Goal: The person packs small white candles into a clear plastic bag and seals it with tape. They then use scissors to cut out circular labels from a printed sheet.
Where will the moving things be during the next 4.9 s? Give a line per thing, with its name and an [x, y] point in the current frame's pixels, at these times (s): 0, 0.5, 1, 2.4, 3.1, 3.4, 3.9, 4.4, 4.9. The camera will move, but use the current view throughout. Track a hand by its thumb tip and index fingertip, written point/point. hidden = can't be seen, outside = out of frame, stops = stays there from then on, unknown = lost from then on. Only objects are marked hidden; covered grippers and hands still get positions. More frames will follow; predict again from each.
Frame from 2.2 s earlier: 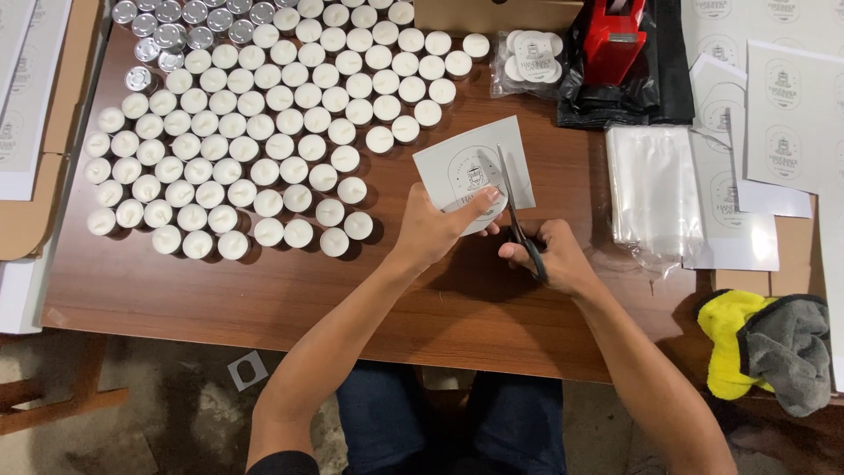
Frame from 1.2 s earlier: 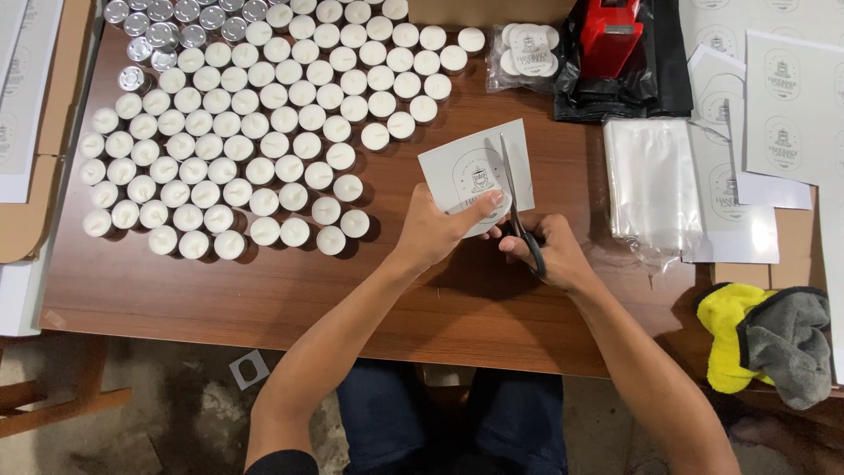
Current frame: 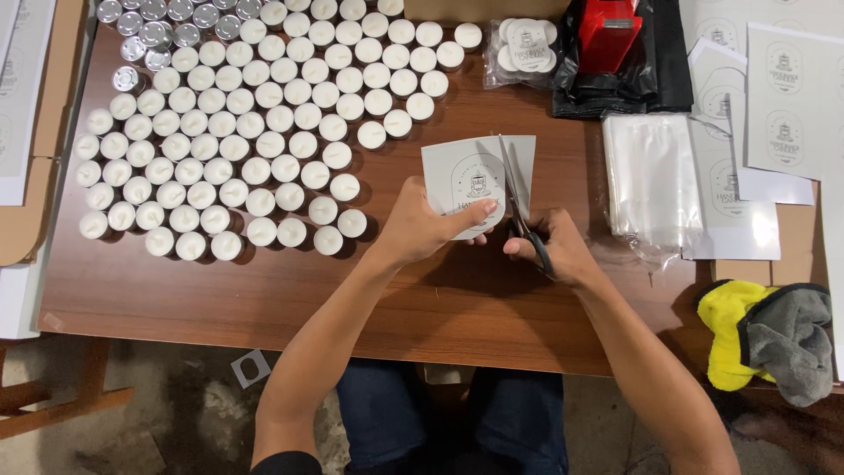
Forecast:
black-handled scissors: [518, 215] [517, 215] [514, 214] [520, 194] stops
printed paper label piece: [477, 185] [475, 187] [472, 188] [484, 163] [473, 166] stops
left hand: [494, 210]/[492, 202] [487, 213]/[486, 205] [486, 214]/[485, 205] [503, 202]/[485, 198] [489, 175]/[480, 179] [488, 175]/[485, 186] [499, 170]/[485, 186] [509, 175]/[495, 188] [501, 179]/[492, 176]
right hand: [501, 246]/[521, 256] [500, 247]/[518, 255] [500, 250]/[521, 258] [501, 225]/[521, 241] [499, 231]/[517, 242] stops

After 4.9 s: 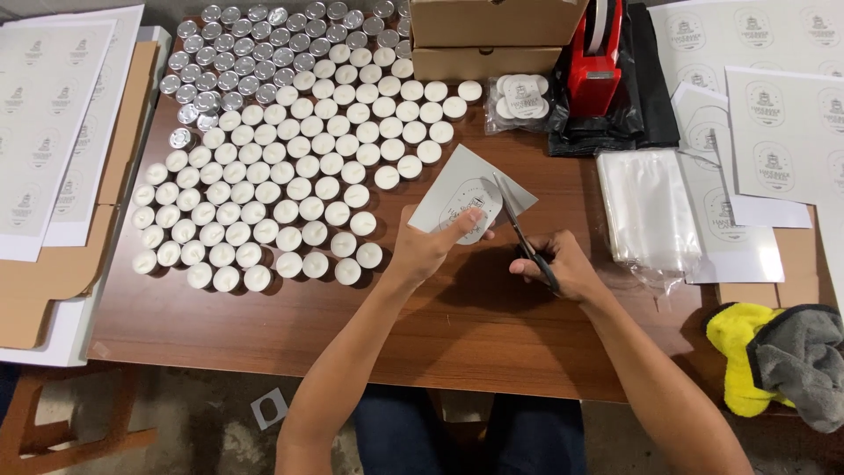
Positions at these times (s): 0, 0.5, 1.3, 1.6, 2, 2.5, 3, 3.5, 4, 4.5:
printed paper label piece: [472, 202] [470, 203] [464, 205] [464, 205] [469, 188] [453, 200] [453, 202] [457, 204] stops
left hand: [496, 213]/[489, 211] [491, 219]/[484, 209] [486, 221]/[484, 202] [483, 221]/[480, 203] [477, 221]/[481, 217] [479, 204]/[481, 211] [481, 211]/[481, 212] [485, 218]/[483, 213] stops

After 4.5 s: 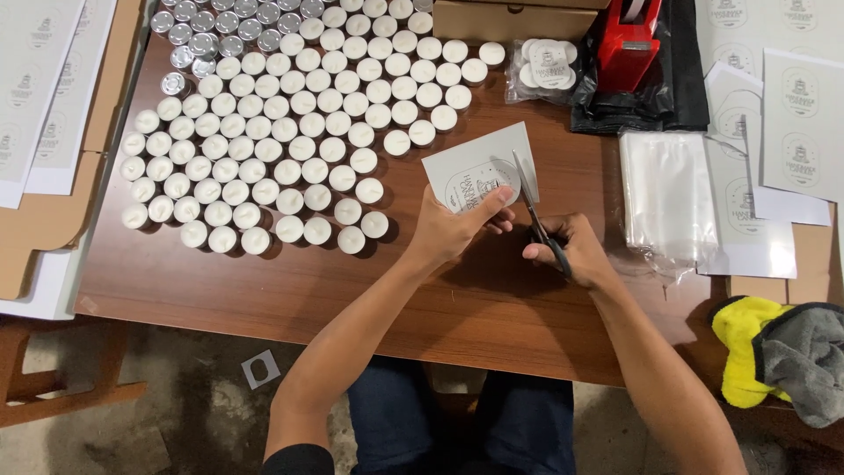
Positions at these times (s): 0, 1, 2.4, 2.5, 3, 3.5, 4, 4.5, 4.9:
left hand: [511, 193]/[508, 193] [512, 203]/[510, 204] [521, 204]/[516, 202] [513, 206]/[512, 199] [516, 194]/[514, 204] [512, 196]/[509, 207] [512, 200]/[507, 212] [507, 204]/[501, 214] [504, 207]/[495, 217]

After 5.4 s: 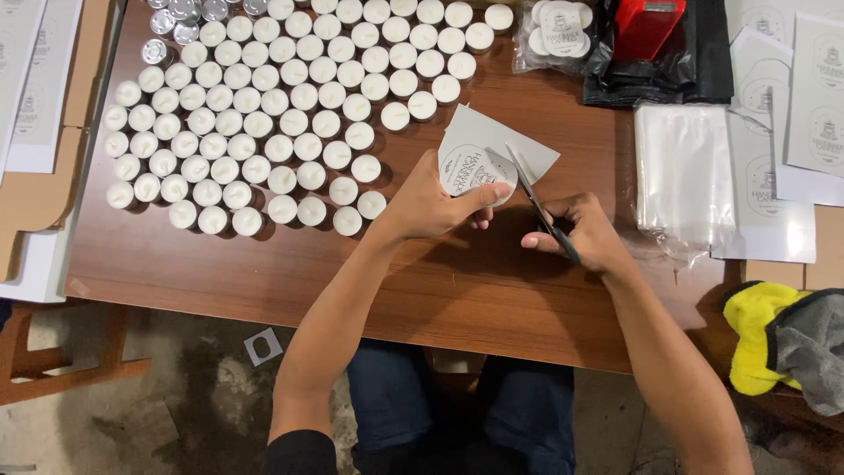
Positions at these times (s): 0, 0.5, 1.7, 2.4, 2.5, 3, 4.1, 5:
left hand: [507, 188]/[497, 202] [514, 175]/[517, 190] [509, 169]/[505, 190] [507, 172]/[506, 188] [506, 171]/[507, 188] [506, 178]/[503, 197] [508, 183]/[504, 205] [515, 191]/[511, 212]

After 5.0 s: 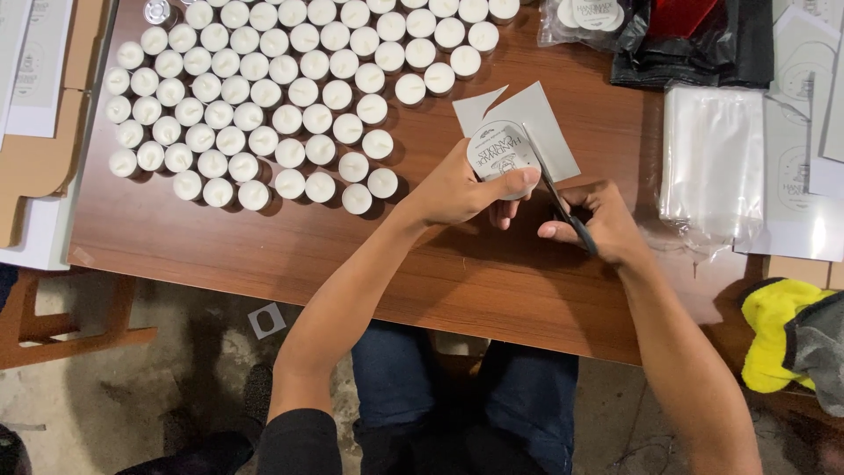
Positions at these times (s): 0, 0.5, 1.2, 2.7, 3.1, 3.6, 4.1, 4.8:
printed paper label piece: [508, 152] [512, 149] [513, 160] [511, 171] [508, 153] [481, 137] [510, 166] [519, 174]
left hand: [538, 171]/[532, 194] [538, 164]/[527, 187] [520, 146]/[523, 191] [526, 158]/[522, 199] [527, 137]/[534, 173] [500, 116]/[490, 151] [523, 156]/[518, 182] [527, 168]/[526, 191]
right hand: [537, 228]/[573, 234] [532, 225]/[572, 233] [540, 228]/[574, 237] [535, 232]/[569, 234] [515, 219]/[551, 231] [552, 234]/[565, 253] [530, 236]/[555, 242] [531, 232]/[555, 241]

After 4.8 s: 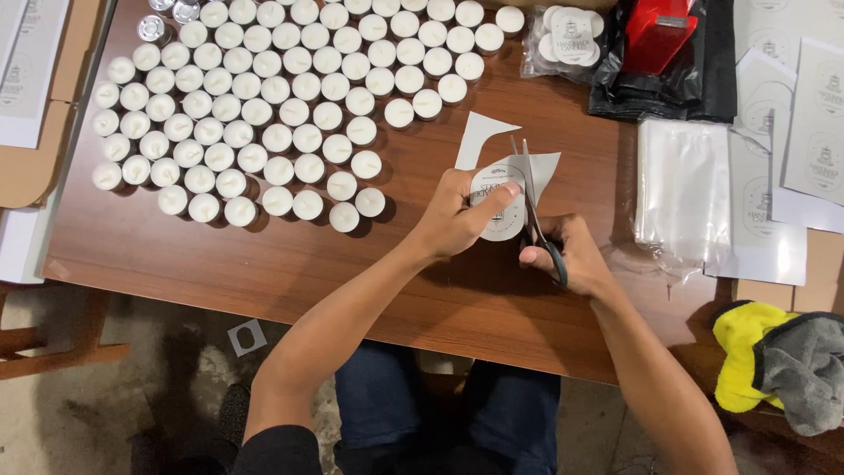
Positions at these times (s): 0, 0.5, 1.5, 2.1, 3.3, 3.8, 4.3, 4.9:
left hand: [510, 194]/[509, 215] [509, 195]/[511, 215] [502, 199]/[500, 220] [503, 197]/[496, 221] [518, 176]/[523, 181] [511, 179]/[513, 192] stops
right hand: [514, 255]/[537, 264] [515, 257]/[540, 262] [517, 259]/[547, 263] [519, 263]/[548, 267] [517, 246]/[542, 255] [519, 250]/[550, 257] [523, 250]/[556, 258] [525, 254]/[559, 258]

